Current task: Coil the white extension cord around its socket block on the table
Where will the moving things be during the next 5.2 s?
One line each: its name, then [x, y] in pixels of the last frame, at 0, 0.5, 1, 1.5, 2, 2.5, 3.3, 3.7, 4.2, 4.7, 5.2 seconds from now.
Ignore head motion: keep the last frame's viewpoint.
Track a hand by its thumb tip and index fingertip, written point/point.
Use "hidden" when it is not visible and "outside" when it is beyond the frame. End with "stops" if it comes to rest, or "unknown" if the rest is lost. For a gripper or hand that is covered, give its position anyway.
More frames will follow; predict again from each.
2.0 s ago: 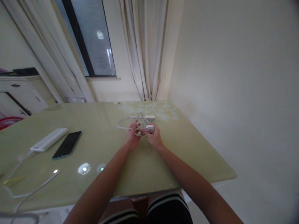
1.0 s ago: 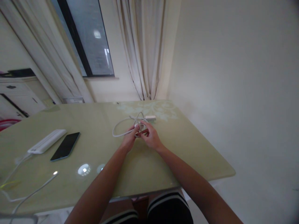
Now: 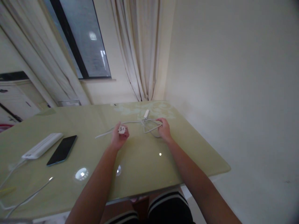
white extension cord with socket block: [146, 114] [148, 115] [149, 116] [149, 116] [151, 114] [153, 114] [152, 116] [148, 122] [147, 119] stops
left hand: [122, 123]/[126, 127] [129, 125]/[129, 127] [101, 124]/[121, 124] [104, 126]/[105, 126] [111, 128]/[108, 127] [119, 131]/[118, 128] [133, 130]/[137, 125] [136, 130]/[136, 127] [131, 129]/[129, 129] [136, 130]/[133, 137] [143, 134]/[142, 134]
right hand: [158, 125]/[156, 120] [157, 129]/[155, 123] [158, 125]/[155, 123] [161, 119]/[158, 122] [172, 116]/[169, 116] [184, 122]/[183, 118] [140, 130]/[140, 127] [140, 126]/[143, 125] [173, 88]/[173, 95] [200, 52]/[195, 64] [189, 43]/[187, 51]

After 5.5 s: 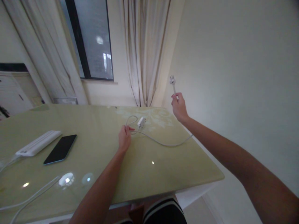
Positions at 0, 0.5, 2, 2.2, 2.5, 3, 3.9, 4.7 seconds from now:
white extension cord with socket block: [142, 123] [141, 128] [143, 128] [142, 129] [138, 130] [137, 128] [137, 128] [126, 127]
left hand: [128, 126]/[131, 129] [122, 125]/[125, 128] [130, 128]/[132, 132] [119, 126]/[122, 128] [102, 128]/[108, 129] unknown
right hand: [174, 94]/[173, 97] [148, 132]/[148, 133] [147, 130]/[146, 131] [151, 128]/[149, 130] [158, 126]/[156, 127] [155, 128]/[154, 130] [153, 130]/[151, 132] [151, 131]/[149, 133]

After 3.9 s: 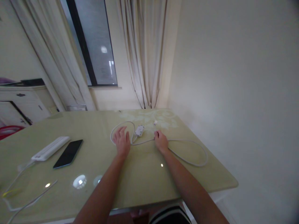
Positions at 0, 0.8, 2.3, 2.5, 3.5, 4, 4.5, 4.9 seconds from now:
white extension cord with socket block: [140, 131] [128, 131] [157, 126] [170, 127] [178, 131] [175, 128] [157, 129] [156, 117]
left hand: [127, 133]/[126, 128] [131, 140]/[131, 137] [137, 135]/[138, 133] [124, 130]/[121, 131] [146, 154]/[146, 139] [129, 131]/[129, 129] [138, 139]/[141, 128] [144, 129]/[147, 124]
right hand: [156, 132]/[154, 134] [153, 133]/[152, 135] [150, 129]/[151, 131] [161, 125]/[161, 128] [171, 124]/[167, 125] [164, 125]/[165, 127] [146, 134]/[146, 135] [145, 124]/[144, 129]

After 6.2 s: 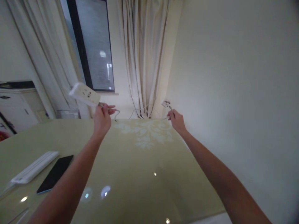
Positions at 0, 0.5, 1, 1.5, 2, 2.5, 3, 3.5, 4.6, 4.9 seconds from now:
white extension cord with socket block: [85, 95] [123, 141] [143, 143] [148, 146] [154, 145] [154, 144] [153, 141] [145, 145] [141, 158] [141, 158]
left hand: [106, 103]/[109, 105] [128, 153]/[130, 155] [138, 158]/[139, 161] [140, 158]/[140, 158] [141, 159]/[140, 158] [140, 160]/[142, 159] [141, 160]/[142, 156] [140, 158]/[136, 155] [132, 157]/[129, 149] [135, 157]/[131, 149]
right hand: [170, 111]/[168, 115] [155, 149]/[151, 154] [139, 153]/[139, 158] [141, 155]/[135, 155] [148, 149]/[139, 153] [146, 151]/[141, 153] [145, 154]/[142, 152] [139, 161]/[140, 148] [145, 155]/[139, 151] [145, 156]/[139, 151]

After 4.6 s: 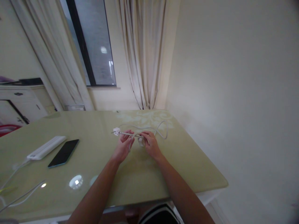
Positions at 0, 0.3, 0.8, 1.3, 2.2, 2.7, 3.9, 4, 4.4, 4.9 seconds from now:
white extension cord with socket block: [141, 140] [140, 140] [136, 140] [131, 152] [131, 160] [132, 154] [215, 98] [198, 99] [134, 127] [134, 128]
left hand: [131, 137]/[129, 131] [134, 137]/[131, 132] [130, 135]/[129, 135] [122, 132]/[124, 136] [130, 137]/[132, 140] [120, 133]/[121, 136] [88, 134]/[96, 133] [95, 132]/[102, 130] [108, 131]/[111, 128] [138, 140]/[134, 143]
right hand: [145, 138]/[139, 134] [145, 138]/[139, 134] [141, 142]/[135, 139] [140, 139]/[140, 144] [135, 148]/[131, 147] [132, 149]/[129, 146] [212, 107]/[210, 108] [195, 106]/[193, 109] [134, 134]/[134, 135] [132, 139]/[131, 139]

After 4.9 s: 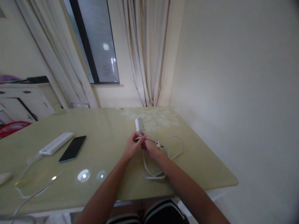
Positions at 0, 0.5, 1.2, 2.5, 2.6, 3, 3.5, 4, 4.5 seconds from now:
white extension cord with socket block: [140, 125] [140, 124] [123, 130] [126, 124] [126, 124] [122, 127] [132, 131] [130, 132] [124, 131]
left hand: [145, 137]/[141, 140] [141, 136]/[143, 139] [137, 134]/[135, 133] [132, 131]/[132, 133] [132, 131]/[132, 133] [131, 130]/[134, 135] [136, 135]/[139, 138] [135, 134]/[138, 135] [133, 132]/[133, 133]
right hand: [139, 136]/[137, 136] [142, 132]/[141, 138] [141, 134]/[142, 129] [137, 150]/[138, 151] [138, 148]/[138, 149] [139, 143]/[135, 138] [140, 145]/[133, 142] [139, 145]/[133, 140] [142, 135]/[138, 137]

